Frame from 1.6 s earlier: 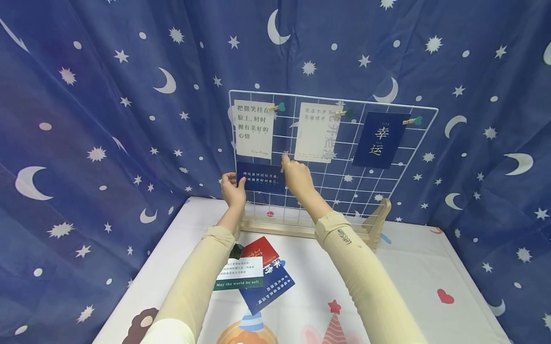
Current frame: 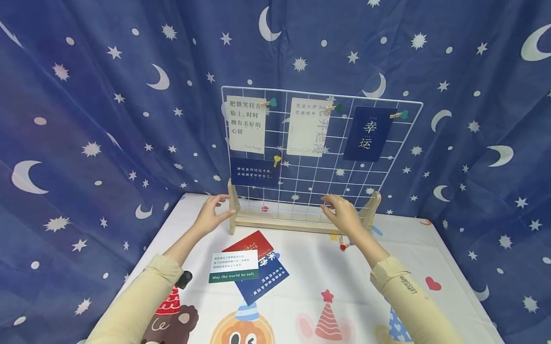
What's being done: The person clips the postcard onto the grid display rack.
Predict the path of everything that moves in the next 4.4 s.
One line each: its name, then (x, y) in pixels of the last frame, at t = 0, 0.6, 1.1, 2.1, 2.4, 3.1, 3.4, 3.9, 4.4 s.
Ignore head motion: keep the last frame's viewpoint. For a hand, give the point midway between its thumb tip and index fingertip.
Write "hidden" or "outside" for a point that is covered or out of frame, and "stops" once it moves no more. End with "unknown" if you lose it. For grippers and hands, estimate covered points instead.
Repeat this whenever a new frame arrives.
left hand: (231, 204) (226, 223) (223, 236) (220, 259) (221, 261) stops
right hand: (321, 203) (332, 219) (343, 238) (353, 255) (353, 255) (354, 254) (354, 253) (352, 250) (349, 248)

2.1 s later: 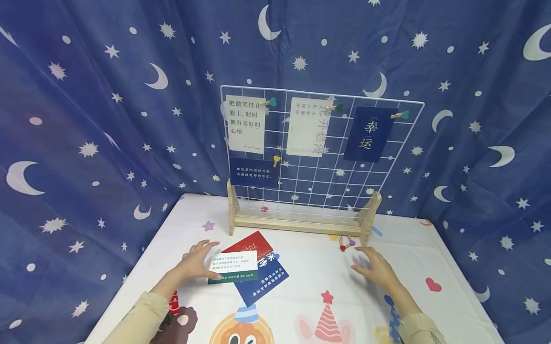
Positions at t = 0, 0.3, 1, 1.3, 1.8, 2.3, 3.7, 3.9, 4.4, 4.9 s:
white postcard with green stripe: (233, 267) (233, 267) (233, 267) (233, 267) (233, 267) (233, 266) (237, 269) (237, 263) (244, 255) (247, 249)
left hand: (219, 260) (220, 262) (219, 265) (219, 268) (219, 266) (218, 266) (220, 264) (218, 258) (227, 259) (230, 255)
right hand: (353, 256) (353, 256) (354, 254) (355, 254) (352, 251) (349, 249) (348, 243) (349, 243) (349, 244) (353, 243)

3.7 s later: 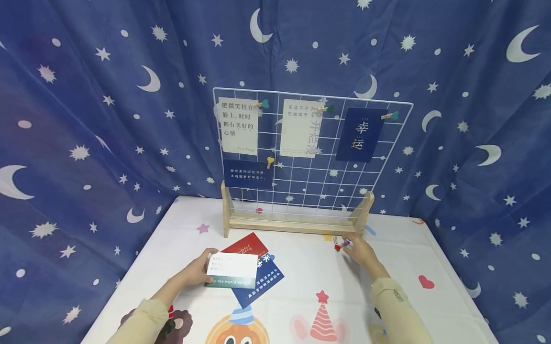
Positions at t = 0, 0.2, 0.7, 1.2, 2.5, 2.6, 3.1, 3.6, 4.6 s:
white postcard with green stripe: (232, 270) (232, 264) (239, 256) (241, 250) (250, 245) (250, 244) (251, 244) (255, 236) (272, 220)
left hand: (215, 266) (213, 260) (222, 260) (224, 257) (233, 252) (233, 253) (234, 252) (240, 244) (255, 227)

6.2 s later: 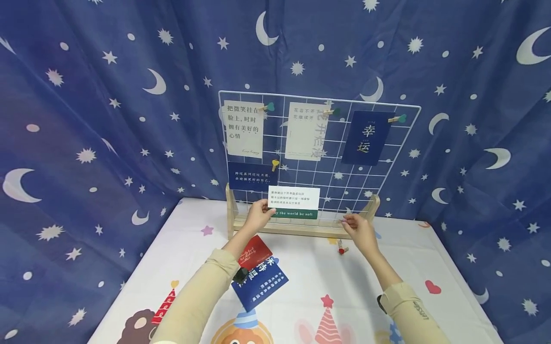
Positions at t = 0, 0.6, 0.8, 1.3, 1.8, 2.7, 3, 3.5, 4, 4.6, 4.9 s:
white postcard with green stripe: (294, 203) (301, 197) (302, 195) (305, 191) (308, 185) stops
wooden clip with purple top: (343, 222) (341, 212) (341, 210) (344, 203) (345, 187) (343, 172) (342, 171) (339, 171) stops
left hand: (274, 208) (281, 202) (283, 201) (286, 196) (288, 191) (290, 184) stops
right hand: (342, 221) (342, 213) (343, 210) (347, 201) (348, 187) (348, 170) (347, 169) (343, 168) stops

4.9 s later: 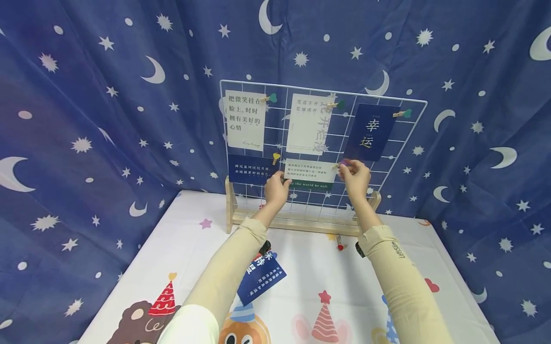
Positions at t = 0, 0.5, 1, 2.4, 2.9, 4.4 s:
left hand: (288, 178) (285, 179) (279, 183) (252, 202) (246, 216) (249, 279)
right hand: (342, 162) (345, 167) (346, 172) (345, 204) (346, 221) (347, 251)

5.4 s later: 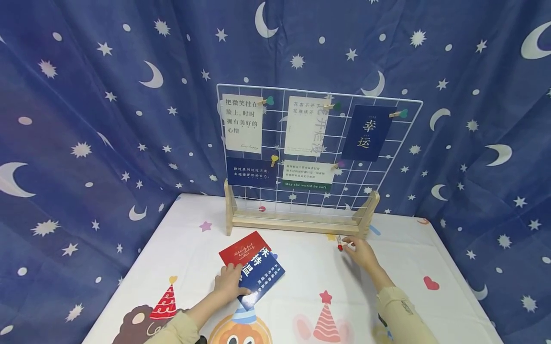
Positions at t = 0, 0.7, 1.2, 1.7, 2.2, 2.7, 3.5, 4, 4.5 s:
blue postcard with large white characters: (258, 277) (253, 262) (258, 253) (260, 251) (266, 242) (275, 238) (280, 233) (285, 232) (294, 233)
left hand: (246, 279) (242, 262) (249, 258) (249, 258) (257, 247) (267, 244) (271, 239) (274, 237) (279, 233)
right hand: (342, 242) (345, 237) (345, 236) (341, 241) (337, 242) (333, 239) (333, 234) (332, 231) (328, 230)

